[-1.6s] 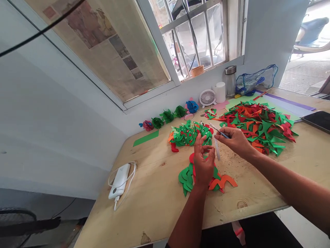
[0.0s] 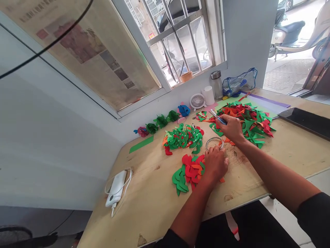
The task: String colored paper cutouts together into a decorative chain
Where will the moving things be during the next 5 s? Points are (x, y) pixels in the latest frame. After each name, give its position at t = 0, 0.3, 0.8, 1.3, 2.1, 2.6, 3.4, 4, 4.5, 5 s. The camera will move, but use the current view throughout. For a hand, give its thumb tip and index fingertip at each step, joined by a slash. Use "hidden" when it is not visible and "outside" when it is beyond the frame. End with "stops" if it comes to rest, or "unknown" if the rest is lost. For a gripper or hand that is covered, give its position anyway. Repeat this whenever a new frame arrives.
blue-handled thread snips: (219, 118) (215, 119) (206, 134) (205, 138) (203, 148) (196, 151) stops
green wavy paper cutout: (197, 147) (197, 147) (197, 147) (191, 146) (188, 147) (191, 145) (194, 145) (195, 149) (190, 150) (191, 150)
left hand: (228, 160)/(227, 152) (222, 158)/(224, 152) (194, 152)/(194, 149) (188, 149)/(189, 148) (187, 146)/(187, 148) (191, 148)/(192, 147) (198, 149)/(194, 140) (198, 148)/(198, 148) (192, 146)/(192, 147) (194, 147)/(193, 147)
right hand: (216, 120)/(217, 123) (214, 122)/(216, 125) (209, 136)/(211, 136) (210, 142)/(213, 141) (209, 150)/(212, 148) (198, 142)/(201, 148) (199, 144)/(206, 148) (199, 141)/(203, 145) (207, 141)/(207, 142) (207, 143)/(207, 145)

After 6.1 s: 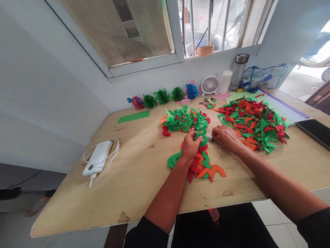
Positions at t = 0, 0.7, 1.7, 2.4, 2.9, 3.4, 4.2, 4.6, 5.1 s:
left hand: (203, 137)/(202, 135) (206, 140)/(206, 139) (203, 136)/(202, 135) (205, 136)/(204, 135) (206, 138)/(205, 135) (206, 138)/(206, 135) (207, 139)/(205, 134) (206, 138)/(204, 132) (202, 130)/(204, 131)
right hand: (215, 136)/(214, 138) (214, 134)/(215, 136) (207, 138)/(208, 139) (208, 138)/(209, 140) (207, 138)/(209, 140) (208, 138)/(209, 140) (208, 137)/(209, 139) (207, 138)/(208, 139) (209, 135)/(211, 139)

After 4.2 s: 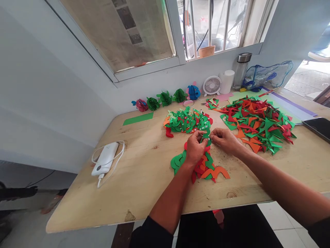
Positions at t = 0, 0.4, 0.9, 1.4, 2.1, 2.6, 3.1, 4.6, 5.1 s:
green wavy paper cutout: (207, 136) (205, 136) (207, 138) (208, 135) (213, 135) (207, 130) (191, 127) hidden hidden
left hand: (209, 139)/(207, 135) (208, 138)/(206, 133) (204, 131)/(207, 132) (211, 138)/(208, 138) (214, 140)/(212, 140) (208, 131)/(204, 132) (196, 125)/(192, 124) (207, 149)/(207, 150) (210, 146)/(206, 145)
right hand: (211, 138)/(211, 139) (209, 139)/(211, 140) (211, 136)/(213, 139) (213, 133)/(214, 137) (215, 129)/(218, 136) (218, 125)/(216, 127) (218, 128)/(215, 130) (215, 132)/(213, 135) (210, 139)/(209, 141)

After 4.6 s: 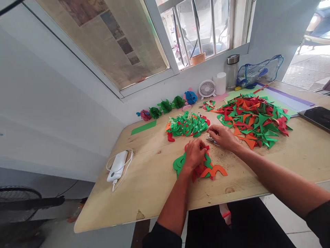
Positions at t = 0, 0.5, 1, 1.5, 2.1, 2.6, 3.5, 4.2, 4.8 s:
red wavy paper cutout: (205, 148) (202, 144) (203, 142) (205, 139) (207, 134) (210, 127) (208, 129) (193, 135) (202, 145)
green wavy paper cutout: (208, 162) (208, 162) (209, 159) (211, 156) (211, 150) (210, 149) (202, 156) stops
left hand: (205, 149)/(205, 150) (205, 145)/(202, 145) (205, 144)/(202, 141) (203, 146)/(203, 140) (204, 148)/(205, 143) (202, 150)/(206, 146) (206, 142)/(204, 137) (185, 136)/(182, 136) (193, 138)/(191, 139)
right hand: (209, 132)/(208, 135) (205, 139)/(205, 141) (206, 137)/(205, 140) (207, 132)/(208, 136) (211, 127)/(211, 130) (218, 120)/(217, 123) (214, 121)/(214, 124) (203, 138)/(205, 142) (202, 138)/(206, 143)

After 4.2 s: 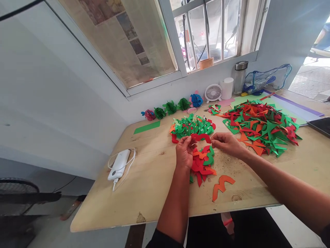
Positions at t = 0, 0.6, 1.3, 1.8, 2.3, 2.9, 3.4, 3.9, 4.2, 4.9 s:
red wavy paper cutout: (201, 138) (209, 148) (210, 148) (209, 150) (213, 153) (208, 150) stops
left hand: (192, 138)/(189, 139) (201, 141)/(198, 142) (210, 143)/(209, 144) (209, 143)/(207, 146) (216, 147)/(214, 149) (210, 143)/(208, 144) stops
right hand: (211, 142)/(212, 146) (210, 141)/(213, 147) (209, 149)/(214, 153) (215, 134)/(217, 141) (212, 141)/(214, 146) (220, 132)/(220, 136) (218, 137)/(216, 137) (216, 139)/(214, 139) stops

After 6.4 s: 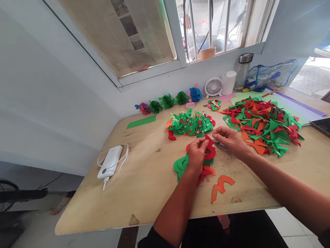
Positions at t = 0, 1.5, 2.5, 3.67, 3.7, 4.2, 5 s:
right hand: (213, 135)/(213, 138) (212, 139)/(211, 141) (212, 140)/(212, 141) (213, 139)/(211, 141) (214, 138)/(212, 140) (212, 139)/(211, 142) (220, 131)/(218, 134)

